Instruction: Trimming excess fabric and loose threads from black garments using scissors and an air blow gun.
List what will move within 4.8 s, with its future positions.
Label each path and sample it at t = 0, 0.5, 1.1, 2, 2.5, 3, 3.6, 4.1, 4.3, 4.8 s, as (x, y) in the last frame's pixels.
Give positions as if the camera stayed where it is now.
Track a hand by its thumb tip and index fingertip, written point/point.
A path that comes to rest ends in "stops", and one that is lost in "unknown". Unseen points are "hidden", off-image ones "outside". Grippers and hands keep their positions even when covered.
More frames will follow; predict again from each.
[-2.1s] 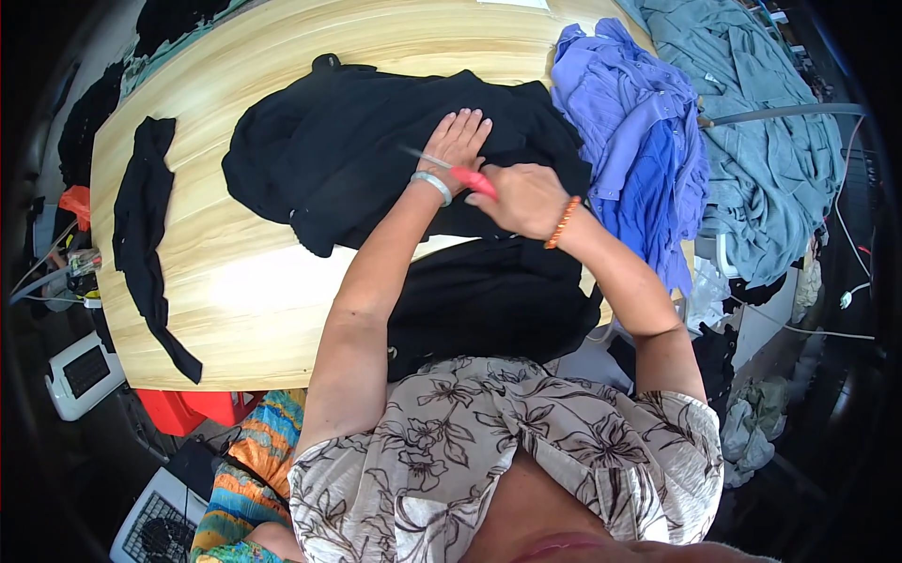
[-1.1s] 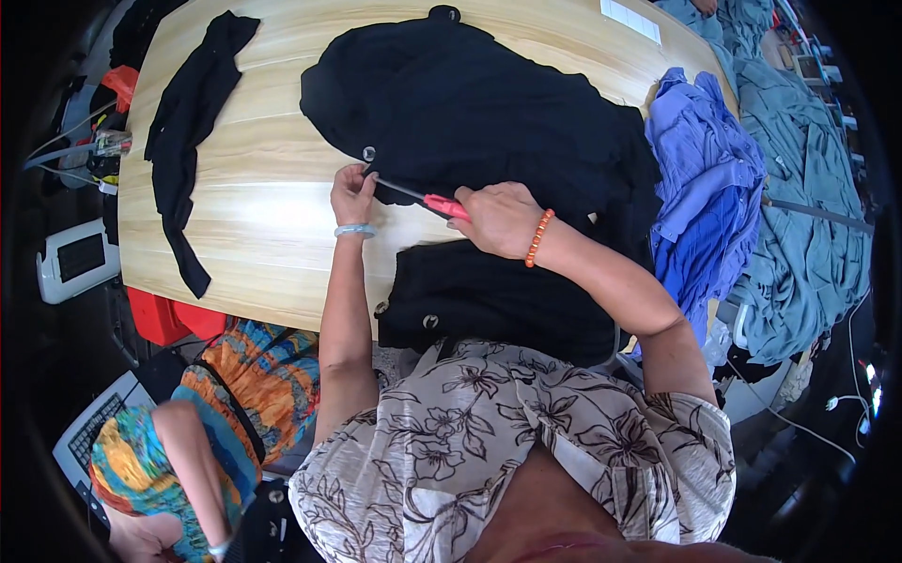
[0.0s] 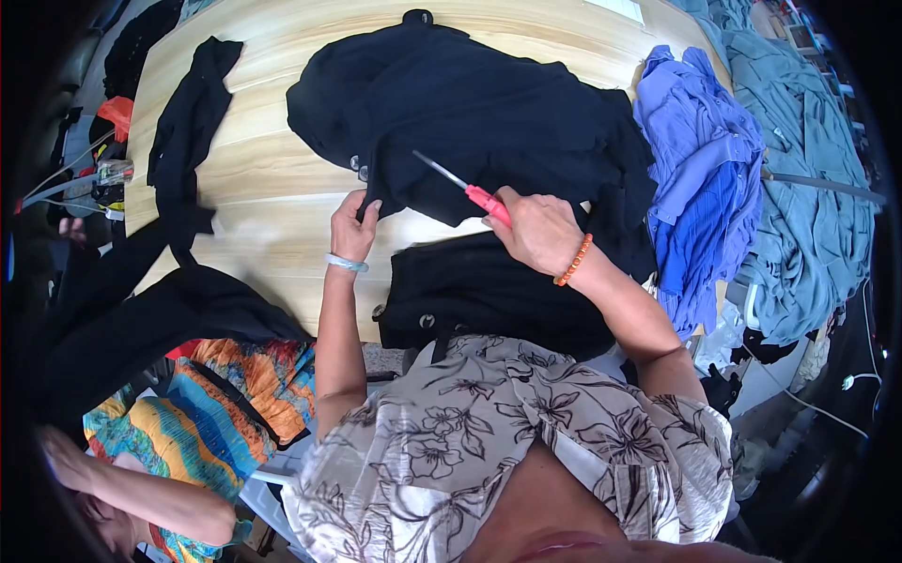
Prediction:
red air blow gun: (488, 203) (514, 227) (492, 250) (647, 342) (724, 320) (585, 195) (558, 180) (509, 156) (484, 212) (521, 204)
black buttoned garment: (486, 137) (480, 129) (525, 152) (535, 318) (524, 303) stops
black buttoned garment: hidden hidden hidden (500, 130) (500, 130) (500, 130) (514, 126) (567, 159) (574, 164) (603, 178)
left hand: (376, 202)/(375, 196) (361, 152)/(349, 142) (418, 142)/(397, 125) (378, 316)/(366, 310) (415, 239)/(394, 205) (524, 182)/(521, 148) (415, 170)/(421, 157) (463, 275)/(477, 255) (460, 267)/(475, 248) (475, 281)/(494, 269)
right hand: (490, 220)/(506, 204) (515, 240)/(524, 222) (495, 264)/(505, 247) (656, 356)/(654, 347) (710, 319)/(711, 328) (583, 219)/(594, 210) (561, 203)/(572, 196) (518, 192)/(533, 175) (494, 266)/(510, 238) (527, 256)/(551, 226)

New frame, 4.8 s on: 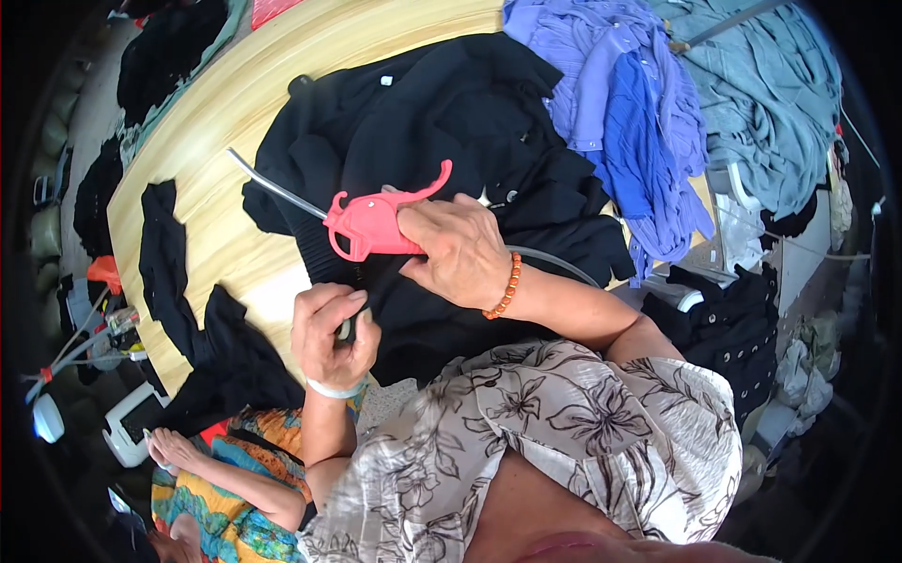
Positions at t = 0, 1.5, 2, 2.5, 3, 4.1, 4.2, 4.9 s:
red air blow gun: (378, 224) (527, 139) (400, 184) (461, 171) (493, 169) (556, 192) (558, 193) (593, 195)
black buttoned garment: (423, 162) (402, 143) (406, 141) (407, 142) (408, 144) (429, 144) stops
left hand: (362, 307)/(354, 294) (321, 188)/(314, 174) (326, 194)/(320, 188) (369, 151)/(365, 144) (408, 139)/(403, 123) (439, 120)/(439, 116) (444, 118)/(443, 112) (526, 141)/(528, 129)
right hand: (414, 263)/(411, 228) (542, 149)/(546, 134) (419, 198)/(423, 175) (477, 187)/(476, 166) (506, 187)/(502, 167) (562, 205)/(562, 192) (565, 205)/(564, 192) (594, 208)/(598, 196)

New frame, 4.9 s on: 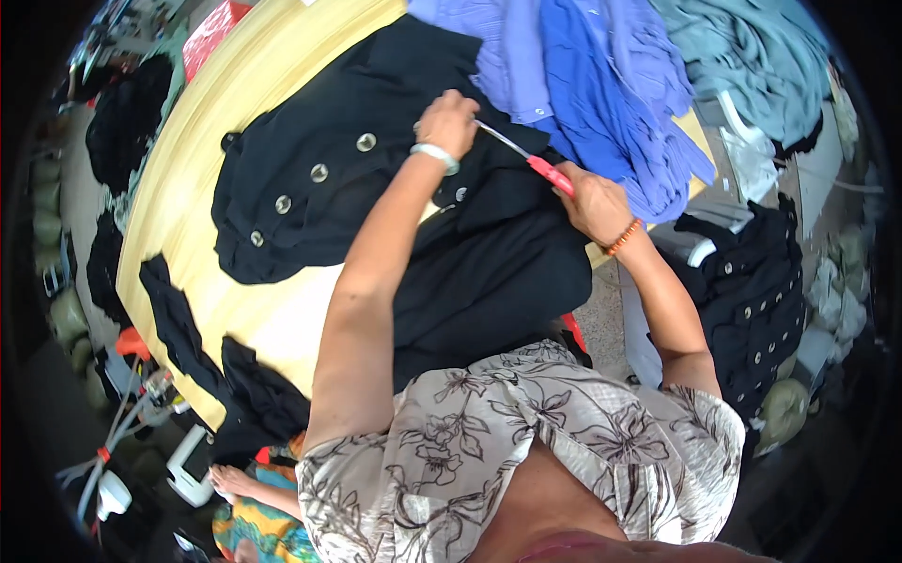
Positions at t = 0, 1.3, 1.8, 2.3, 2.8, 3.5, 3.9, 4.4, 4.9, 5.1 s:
red air blow gun: (551, 175) (548, 193) (544, 193) (432, 278) (410, 260) stops
small thread snips: hidden hidden hidden hidden hidden (582, 178) (602, 198) (467, 185) (386, 173) (388, 169)
left hand: (473, 122)/(471, 109) (377, 146)/(377, 142) (368, 170)/(368, 168) (341, 159)/(340, 157) (341, 160)/(339, 159) (351, 166)/(353, 165) (347, 162)/(349, 161) (357, 161)/(360, 163) (362, 169)/(366, 171) (363, 168)/(366, 171)
right hand: (557, 188)/(561, 172) (559, 202)/(559, 188) (554, 201)/(554, 186) (450, 269)/(443, 239) (494, 234)/(495, 225) (589, 200)/(592, 202) (615, 205)/(617, 199) (467, 198)/(474, 197) (382, 179)/(395, 190) (383, 181)/(402, 185)

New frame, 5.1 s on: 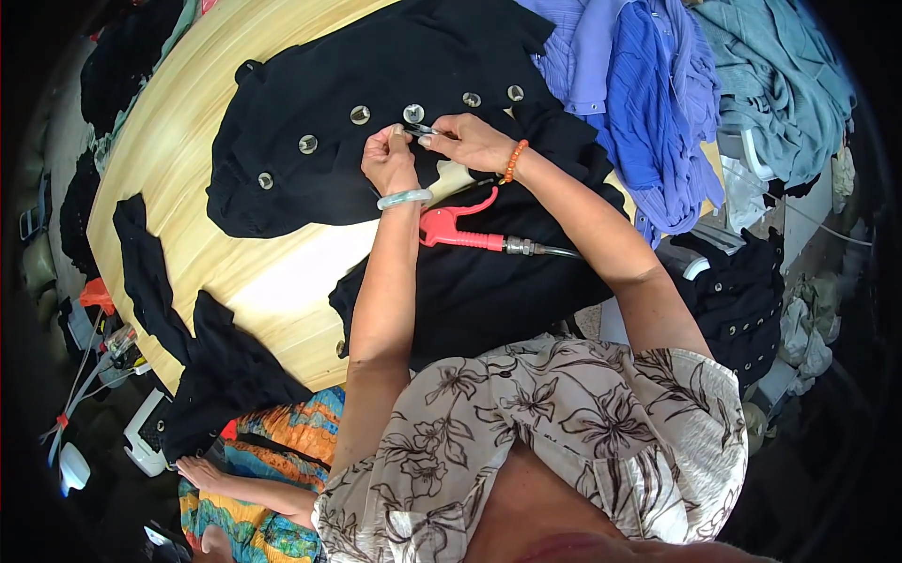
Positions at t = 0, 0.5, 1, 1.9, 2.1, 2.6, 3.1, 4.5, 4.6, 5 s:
black buttoned garment: (404, 117) (405, 117) (405, 117) (405, 116) (406, 115) (405, 112) (405, 112) (341, 134) (335, 133) (387, 66)
small thread snips: (424, 131) (422, 134) (424, 140) (425, 127) (423, 124) (578, 154) (608, 192) hidden hidden hidden
left hand: (397, 124)/(400, 128) (395, 126)/(397, 129) (393, 126)/(395, 130) (395, 125)/(397, 129) (396, 124)/(398, 128) (335, 188)/(335, 184) (315, 253)/(314, 253) (300, 185)/(273, 172) (287, 199)/(242, 171) (367, 122)/(319, 71)
right hand: (420, 141)/(437, 149) (422, 143)/(437, 151) (422, 149)/(439, 157) (425, 135)/(439, 128) (424, 131)/(437, 128) (588, 161)/(583, 164) (618, 200)/(617, 194) (323, 151)/(294, 133) (338, 145)/(314, 130) (464, 12)/outside

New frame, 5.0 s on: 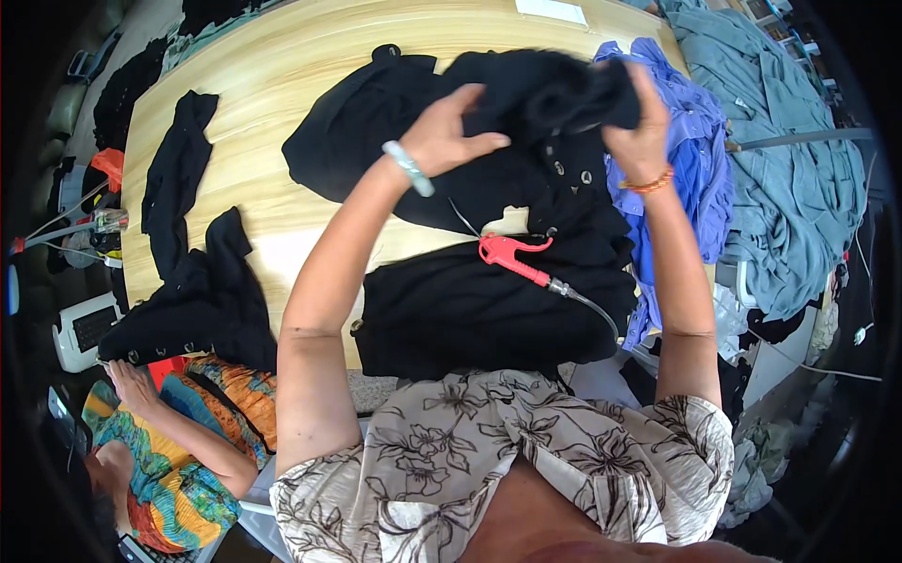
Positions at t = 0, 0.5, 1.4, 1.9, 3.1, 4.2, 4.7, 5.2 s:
red air blow gun: (506, 255) (506, 255) (506, 255) (506, 255) (611, 173) (630, 178) (572, 164) (471, 143)
black buttoned garment: (543, 113) (693, 142) (474, 168) (456, 165) (470, 148) stops
left hand: (507, 142)/(478, 87) (760, 246)/(742, 257) (333, 164)/(326, 168) (360, 106)/(352, 100) (580, 179)/(589, 151) (579, 178)/(587, 150) (527, 150)/(513, 111) (412, 133)/(390, 105)
right hand: (605, 106)/(608, 61) outside (578, 216)/(579, 200) (544, 221)/(547, 203) (602, 186)/(612, 176) (619, 185)/(634, 184) (563, 177)/(574, 164) (467, 162)/(484, 153)

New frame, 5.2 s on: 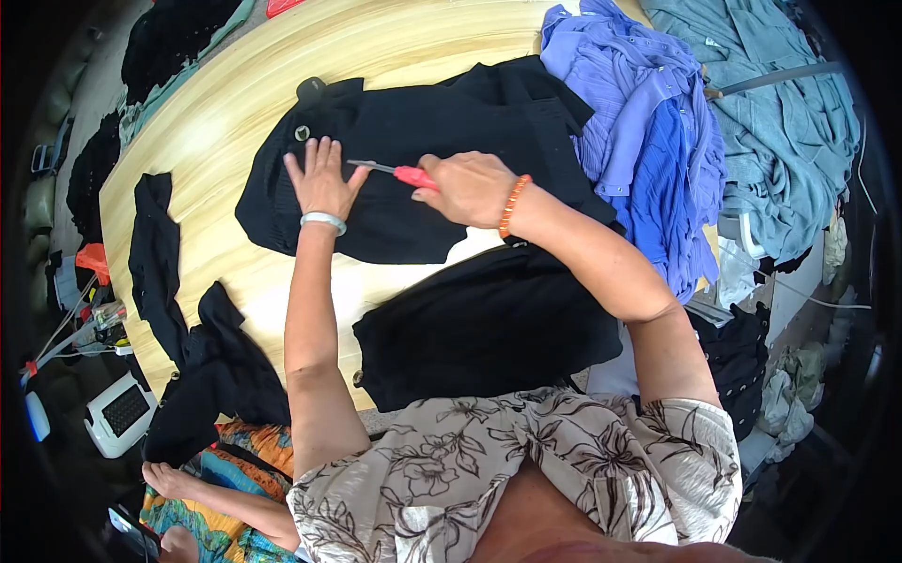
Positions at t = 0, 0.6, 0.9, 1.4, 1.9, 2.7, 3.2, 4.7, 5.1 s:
red air blow gun: (417, 177) (412, 181) (437, 180) (476, 181) (573, 163) (523, 224) (523, 243) (685, 331) (725, 269)
black buttoned garment: (430, 166) (430, 166) (430, 166) (430, 166) (430, 166) (437, 168) (441, 160) (496, 297) (497, 300)
left hand: (363, 165)/(333, 141) (339, 151)/(336, 135) (355, 139)/(350, 129) (400, 124)/(393, 118) (400, 134)/(398, 125) (338, 178)/(331, 164) (334, 130)/(305, 95) (360, 352)/(336, 356) (353, 336)/(326, 324)
right hand: (421, 195)/(438, 177) (415, 198)/(427, 176) (441, 197)/(456, 179) (475, 197)/(491, 178) (564, 173)/(585, 164) (521, 234)/(522, 210) (517, 255)/(520, 230) (677, 328)/(686, 323) (700, 273)/(699, 263)

